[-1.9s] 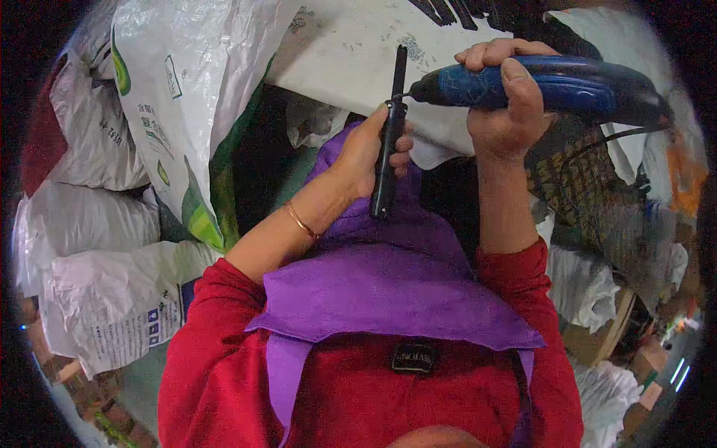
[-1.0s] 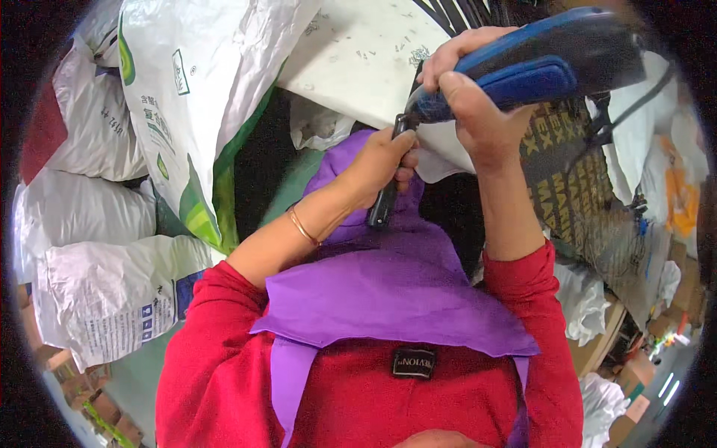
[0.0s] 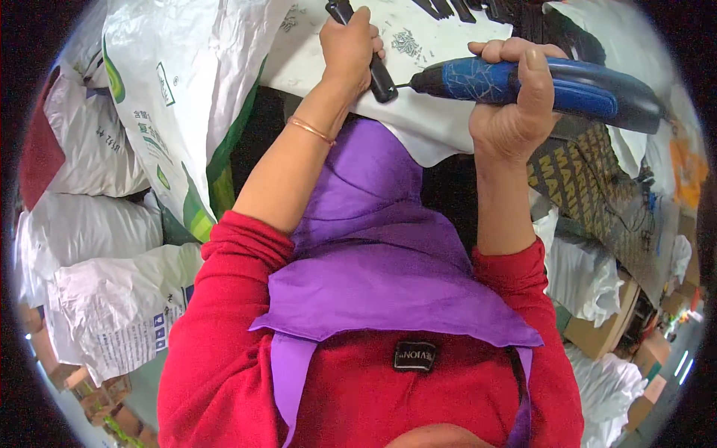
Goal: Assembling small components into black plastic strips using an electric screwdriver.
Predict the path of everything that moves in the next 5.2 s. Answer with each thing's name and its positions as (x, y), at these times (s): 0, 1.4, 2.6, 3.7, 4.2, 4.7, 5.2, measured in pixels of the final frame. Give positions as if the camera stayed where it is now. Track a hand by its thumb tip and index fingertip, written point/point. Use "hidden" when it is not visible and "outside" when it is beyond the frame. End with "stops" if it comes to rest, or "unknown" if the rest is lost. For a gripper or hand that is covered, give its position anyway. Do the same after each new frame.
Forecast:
blue electric screwdriver: (538, 87) (531, 52) (487, 50) stops
black plastic handle with strip: (353, 34) (379, 1) hidden hidden hidden hidden hidden
black plastic handle shell: hidden hidden hidden hidden outside (392, 104) (364, 99)
black plastic strip: hidden hidden hidden hidden hidden (442, 68) (434, 103)
left hand: (369, 12)/(361, 21) outside outside (398, 12)/(400, 8) (380, 31)/(385, 24) (408, 73)/(409, 84) (395, 63)/(398, 68)
right hand: (530, 56)/(533, 51) (555, 25)/(548, 31) outside (543, 22)/(555, 24) (535, 3)/(543, 1) (457, 100)/(459, 79) (465, 134)/(458, 129)

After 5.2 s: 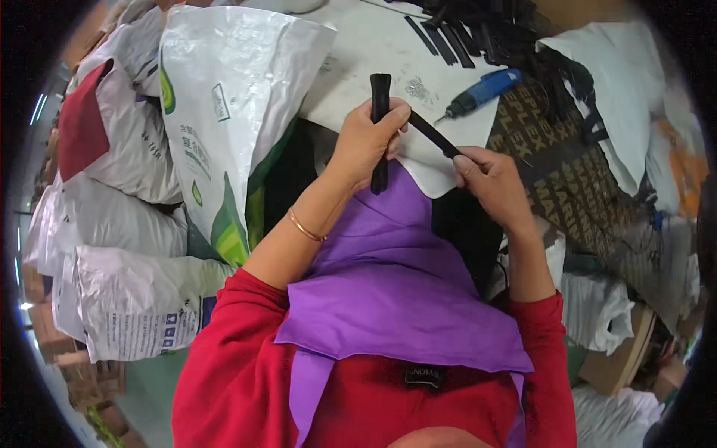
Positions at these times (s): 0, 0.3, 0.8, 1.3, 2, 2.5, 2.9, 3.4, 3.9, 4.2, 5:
black plastic handle shell: (380, 132) (405, 155) (443, 161) (447, 185) (438, 183) (457, 161) (420, 171) (427, 175) (445, 181) (445, 183) (404, 156)
black plastic strip: (435, 137) (494, 145) (515, 140) (492, 138) (458, 106) (464, 73) (420, 79) (419, 83) (450, 90) (445, 94) (358, 71)
black plastic handle cover: hidden hidden hidden hidden (589, 127) (509, 166) (488, 157) (484, 184) (461, 187) (456, 191) (410, 156)
left hand: (402, 104)/(406, 109) (427, 132)/(427, 140) (450, 167)/(450, 142) (467, 162)/(474, 171) (455, 135)/(459, 158) (467, 117)/(480, 124) (435, 125)/(444, 127) (434, 135)/(442, 131) (455, 154)/(463, 134) (452, 161)/(468, 146) (379, 95)/(399, 108)
right hand: (460, 160)/(455, 158) (505, 140)/(503, 135) (513, 134)/(506, 131) (489, 134)/(487, 132) (585, 134)/(595, 138) (526, 197)/(530, 173) (506, 170)/(518, 142) (494, 155)/(484, 144) (464, 166)/(450, 172) (458, 175)/(450, 183) (414, 198)/(426, 197)

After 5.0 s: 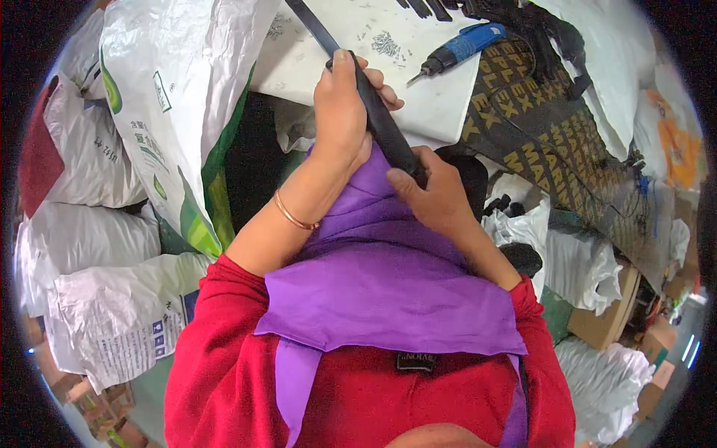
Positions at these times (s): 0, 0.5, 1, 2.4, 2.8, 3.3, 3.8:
black plastic handle shell: (375, 121) (367, 112) (340, 96) (346, 87) (346, 85) (297, 132) (294, 137)
black plastic strip: (314, 27) (331, 20) (311, 14) (310, 13) (316, 11) (278, 52) (280, 55)
black plastic handle cover: (383, 121) (370, 112) (341, 96) (349, 87) (348, 84) (298, 132) (294, 137)
left hand: (341, 52)/(366, 65) (339, 59)/(373, 75) (315, 47)/(345, 64) (333, 37)/(351, 53) (331, 35)/(352, 52) (279, 86)/(312, 92) (280, 95)/(308, 98)
right hand: (391, 169)/(404, 164) (368, 170)/(383, 170) (415, 53)/(416, 44) (380, 134)/(386, 129) (373, 133)/(383, 126) (323, 38)/(330, 34) (311, 32)/(320, 27)

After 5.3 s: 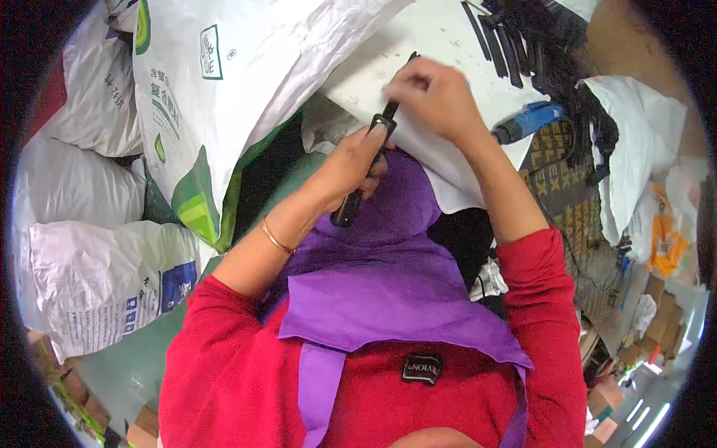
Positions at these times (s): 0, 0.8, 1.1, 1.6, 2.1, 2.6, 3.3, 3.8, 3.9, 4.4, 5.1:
blue electric screwdriver: (527, 122) (527, 122) (527, 122) (527, 122) (527, 122) (524, 123) (594, 166) (596, 191) (601, 216) (572, 202) (571, 199)
black plastic handle shell: (363, 170) (356, 166) (387, 181) (394, 193) (398, 217) (414, 185) (408, 185) (400, 183) (411, 190) (423, 194) (423, 195)
black plastic strip: (394, 99) (370, 66) (411, 70) (421, 75) (440, 111) (449, 95) (444, 108) (434, 105) (442, 110) stops
black plastic handle cover: (363, 170) (356, 166) (387, 181) (396, 193) (398, 217) (414, 185) (408, 185) (400, 183) (411, 190) (424, 194) (424, 195)
left hand: (382, 128)/(389, 145) (348, 108)/(383, 134) (383, 119)/(417, 148) (401, 131)/(424, 166) (405, 154)/(421, 190) (420, 128)/(435, 163) (415, 132)/(427, 162) (413, 133)/(421, 162) (420, 140)/(425, 169) (426, 138)/(443, 174) (425, 139)/(442, 174)
right hand: (392, 97)/(395, 91) (398, 86)/(400, 89) (427, 123)/(417, 119) (433, 137)/(430, 135) (434, 164)/(435, 165) (524, 103)/(569, 120) (597, 143)/(585, 145) (570, 171)/(584, 167) (562, 187)/(585, 181) (564, 181)/(588, 175) (549, 172)/(572, 167)

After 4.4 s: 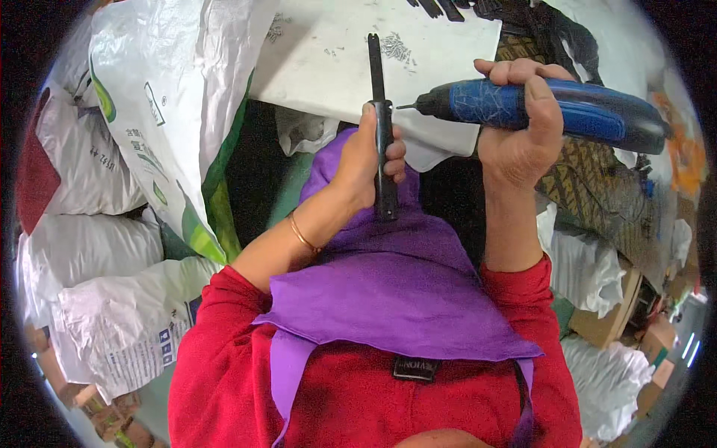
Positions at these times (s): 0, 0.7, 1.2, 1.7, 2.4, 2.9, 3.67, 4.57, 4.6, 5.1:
blue electric screwdriver: (538, 110) (534, 106) (534, 104) (527, 85) (522, 88) (511, 81) (472, 9) (531, 96) (530, 95) (520, 82)
black plastic handle shell: (383, 160) (385, 161) (385, 161) (386, 161) (383, 160) (383, 161) (374, 160) (345, 59) stops
black plastic strip: (375, 67) (376, 67) (376, 68) (378, 67) (382, 66) (383, 67) (391, 70) outside outside outside
black plastic handle cover: (384, 160) (386, 161) (387, 161) (387, 161) (383, 160) (383, 161) (374, 160) (347, 59) stops
left hand: (366, 104)/(398, 134) (367, 105)/(399, 134) (368, 105)/(399, 134) (371, 105)/(400, 135) (369, 105)/(399, 134) (370, 104)/(400, 134) (393, 119)/(396, 140) (346, 16)/(338, 31) (346, 16)/(338, 31) (341, 15)/(343, 35)
right hand: (516, 87)/(537, 66) (494, 84)/(508, 63) (499, 80)/(520, 63) (477, 61)/(491, 49) (492, 58)/(498, 44) (465, 59)/(480, 38) (409, 31)/outside (489, 74)/(515, 52) (488, 75)/(513, 53) (488, 68)/(501, 43)

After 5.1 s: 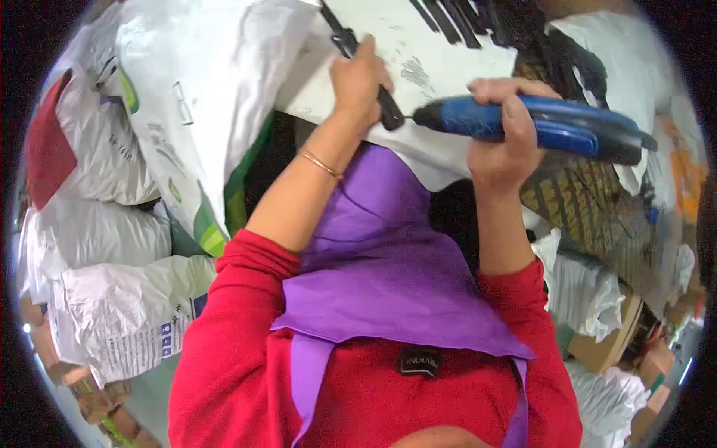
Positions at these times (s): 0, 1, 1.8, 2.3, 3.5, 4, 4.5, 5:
blue electric screwdriver: (529, 123) (519, 69) (514, 85) (520, 109) stops
black plastic handle shell: (370, 81) hidden (374, 80) (431, 74) hidden hidden hidden hidden
black plastic strip: (329, 17) (343, 5) outside (395, 2) hidden hidden hidden hidden
black plastic handle cover: (372, 81) hidden (374, 80) (431, 74) hidden hidden hidden hidden
black plastic handle shell: hidden hidden hidden hidden hidden (438, 1) (479, 40) (436, 91)
black plastic strip: hidden hidden hidden hidden (454, 18) (494, 55) (559, 40) (464, 133)
left hand: (371, 41)/(372, 61) (369, 36)/(376, 51) (378, 36)/(379, 55) (412, 59)/(421, 64) (388, 51)/(387, 40) outside (428, 23)/(429, 26) (426, 52)/(440, 62)
right hand: (501, 109)/(515, 86) (428, 81)/(453, 49) (485, 84)/(508, 80) (427, 120)/(431, 106) (446, 41)/(458, 39) (506, 75)/(509, 72) (548, 63)/(540, 57) (484, 133)/(484, 116)

